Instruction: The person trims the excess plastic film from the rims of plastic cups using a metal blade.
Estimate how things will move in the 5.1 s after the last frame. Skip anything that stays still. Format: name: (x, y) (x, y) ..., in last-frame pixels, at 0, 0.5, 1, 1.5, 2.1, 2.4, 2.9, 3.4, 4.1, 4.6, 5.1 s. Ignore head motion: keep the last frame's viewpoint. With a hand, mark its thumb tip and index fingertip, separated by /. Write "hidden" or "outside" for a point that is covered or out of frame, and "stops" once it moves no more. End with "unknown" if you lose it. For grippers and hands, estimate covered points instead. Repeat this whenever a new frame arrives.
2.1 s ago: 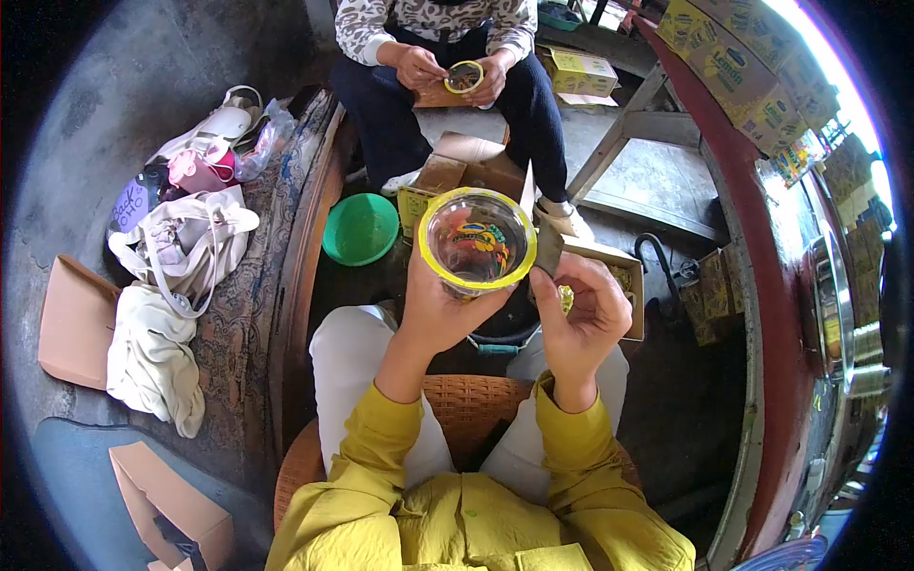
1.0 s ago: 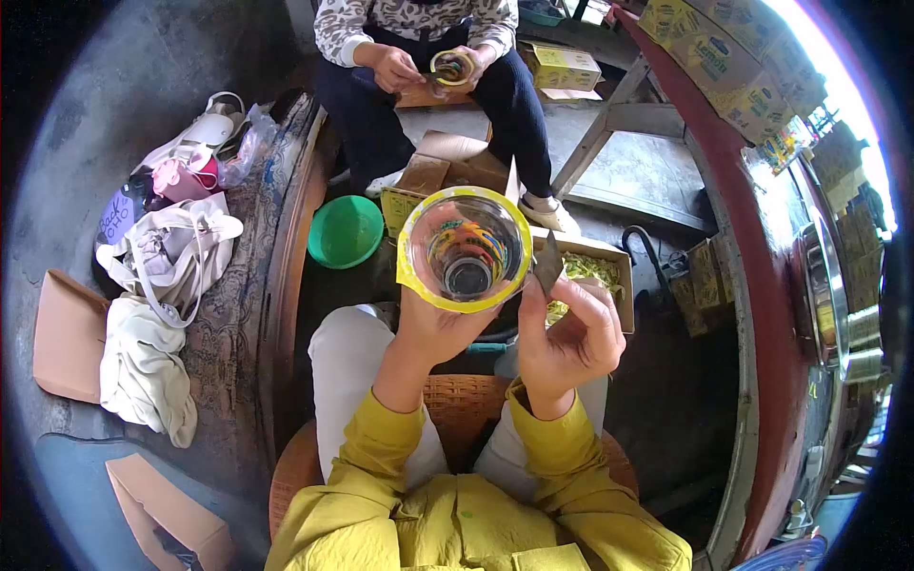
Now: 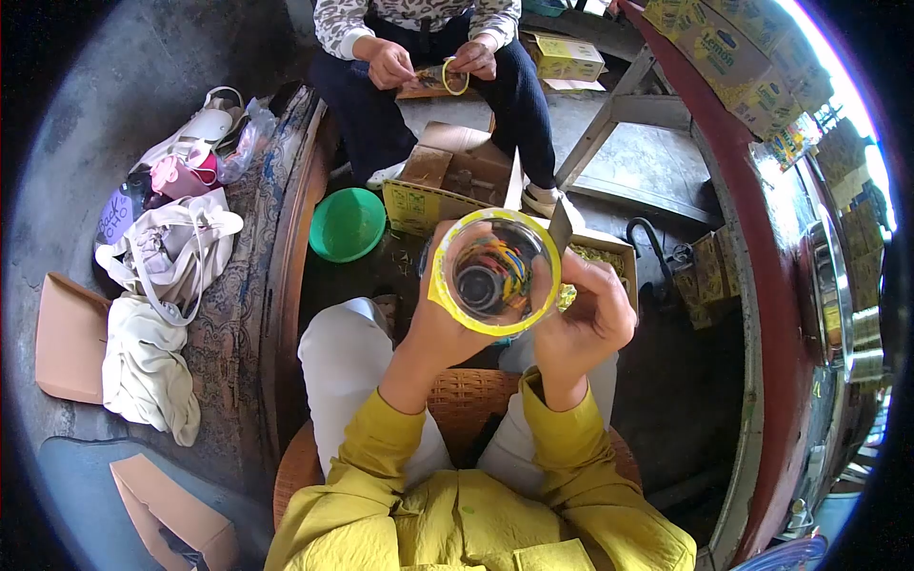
clear plastic cup with yellow rim: (496, 273) (473, 252) (480, 262) (494, 273) (485, 265) (494, 271) (482, 264) (480, 257) (486, 263) (482, 269) (491, 279)
flat metal blade: (560, 230) (549, 260) (556, 262) (571, 251) (564, 262) (571, 253) (571, 256) (547, 264) (555, 260) (554, 258) (563, 257)
left hand: (526, 308)/(486, 230) (515, 293)/(463, 209) (525, 313)/(475, 220) (528, 322)/(492, 228) (523, 319)/(484, 223) (519, 327)/(493, 231) (515, 324)/(489, 224) (514, 310)/(481, 219) (515, 314)/(487, 221) (506, 322)/(487, 231) (512, 330)/(498, 242)
right hand: (540, 264)/(560, 250) (537, 281)/(558, 272) (537, 281)/(560, 277) (550, 274)/(573, 270) (542, 283)/(570, 277) (551, 277)/(573, 270) (550, 278)/(573, 270) (534, 283)/(553, 278) (540, 278)/(560, 272) stops

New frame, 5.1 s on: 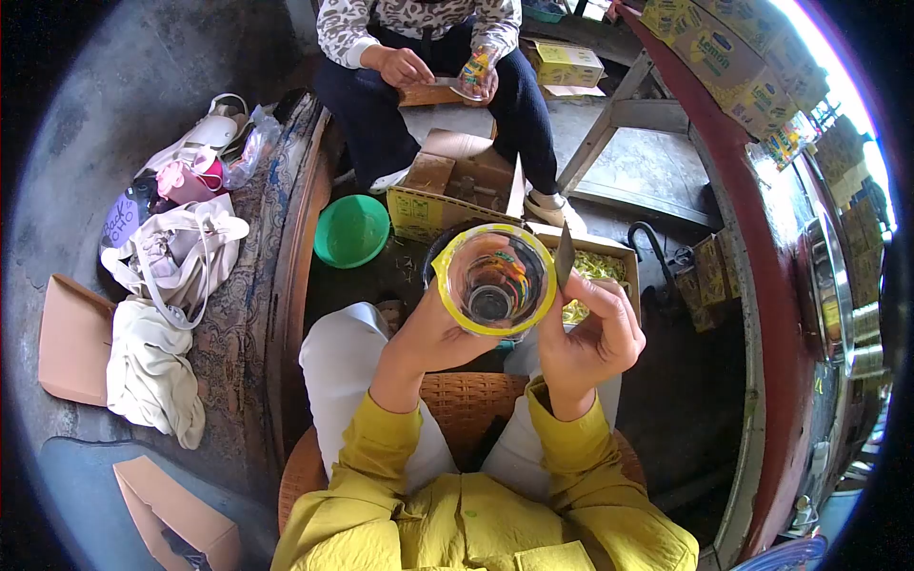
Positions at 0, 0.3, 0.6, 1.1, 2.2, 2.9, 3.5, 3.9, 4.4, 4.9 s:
clear plastic cup with yellow rim: (496, 280) (497, 294) (483, 276) (485, 278) (487, 262) (486, 265) (489, 257) (491, 254) (491, 257) (482, 251)
flat metal blade: (564, 257) (560, 258) (559, 267) (551, 274) (562, 274) (545, 254) (555, 247) (544, 245) (560, 237) (537, 251)
left hand: (515, 329)/(501, 244) (514, 346)/(505, 253) (519, 333)/(497, 239) (520, 332)/(498, 242) (514, 308)/(490, 224) (519, 310)/(497, 230) (515, 299)/(498, 222) (517, 296)/(497, 223) (512, 300)/(498, 224) (511, 294)/(491, 217)
right hand: (548, 279)/(567, 273) (547, 280)/(567, 271) (543, 287)/(567, 282) (537, 289)/(555, 287) (547, 290)/(565, 288) (540, 280)/(550, 277) (543, 266)/(558, 259) (534, 264)/(547, 260) (546, 261)/(562, 254) (531, 271)/(544, 266)

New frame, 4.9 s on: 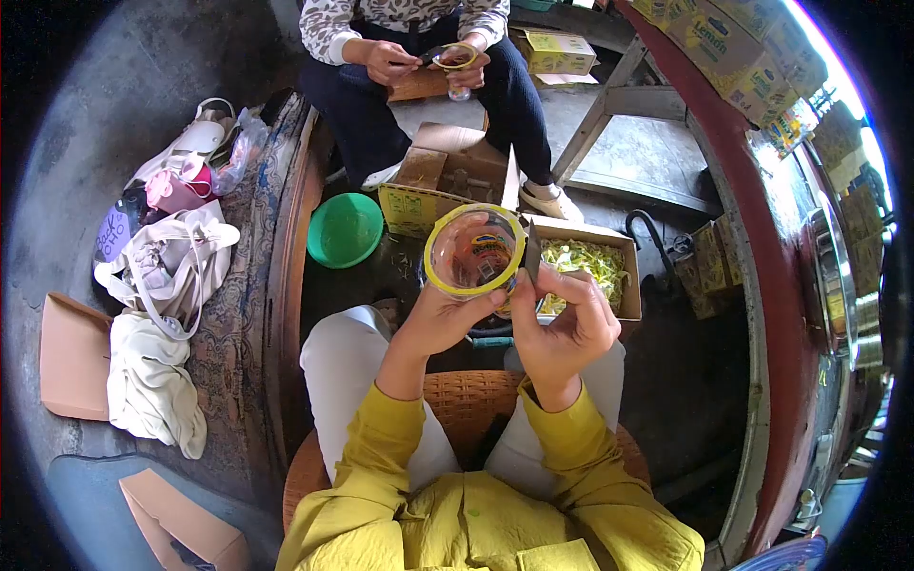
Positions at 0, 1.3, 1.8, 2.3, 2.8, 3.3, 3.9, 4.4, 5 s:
clear plastic cup with yellow rim: (474, 253) (490, 265) (483, 262) (482, 261) (483, 268) (473, 254) (484, 259) (481, 254) (490, 260)
flat metal blade: (531, 253) (547, 244) (540, 247) (537, 244) (537, 242) (547, 246) (542, 232) (532, 244) (547, 231)
left hand: (506, 297)/(482, 216) (514, 314)/(496, 231) (509, 311)/(491, 226) (505, 311)/(491, 229) (501, 320)/(491, 236) (499, 296)/(482, 222) (506, 300)/(498, 230) (499, 294)/(487, 228) (510, 306)/(493, 232)
right hand: (525, 273)/(540, 269) (538, 264)/(553, 260) (533, 269)/(547, 263) (531, 267)/(544, 259) (531, 267)/(544, 256) (540, 269)/(553, 259) (533, 259)/(547, 251) (531, 269)/(541, 258) (541, 259)/(555, 250)

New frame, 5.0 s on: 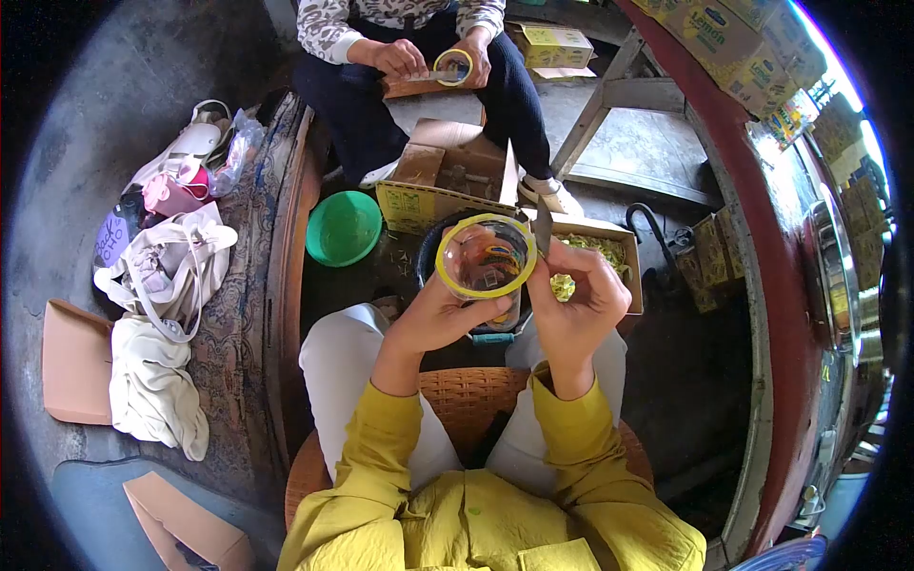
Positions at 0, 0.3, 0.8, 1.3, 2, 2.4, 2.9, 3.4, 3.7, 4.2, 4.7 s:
flat metal blade: (543, 227) (536, 237) (536, 236) (544, 230) (539, 223) (531, 234) (537, 225) (528, 235) (535, 226) (525, 240) (527, 235)
left hand: (507, 304)/(489, 229) (503, 284)/(477, 211) unknown
right hand: (537, 255)/(551, 246) (534, 263)/(544, 252) (531, 263)/(543, 253) (535, 257)/(550, 250) (531, 249)/(547, 241) (526, 256)/(538, 251) (531, 249)/(544, 242) (525, 257)/(535, 248) (530, 254)/(543, 244) (523, 260)/(531, 254) (529, 257)/(538, 250)

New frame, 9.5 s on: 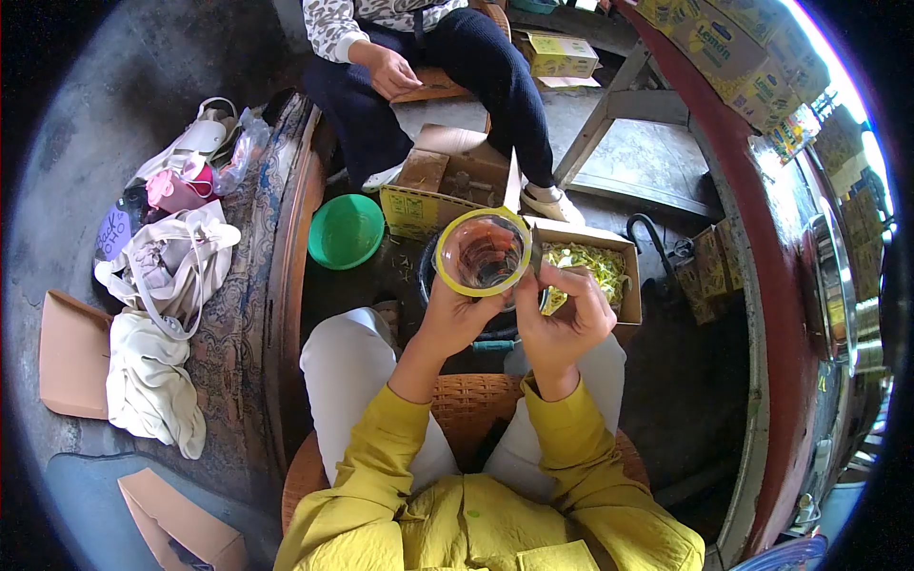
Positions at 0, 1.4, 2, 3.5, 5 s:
left hand: (515, 290)/(490, 225) (501, 300)/(491, 234) (495, 302)/(490, 241) (515, 293)/(483, 234) (508, 314)/(495, 248)

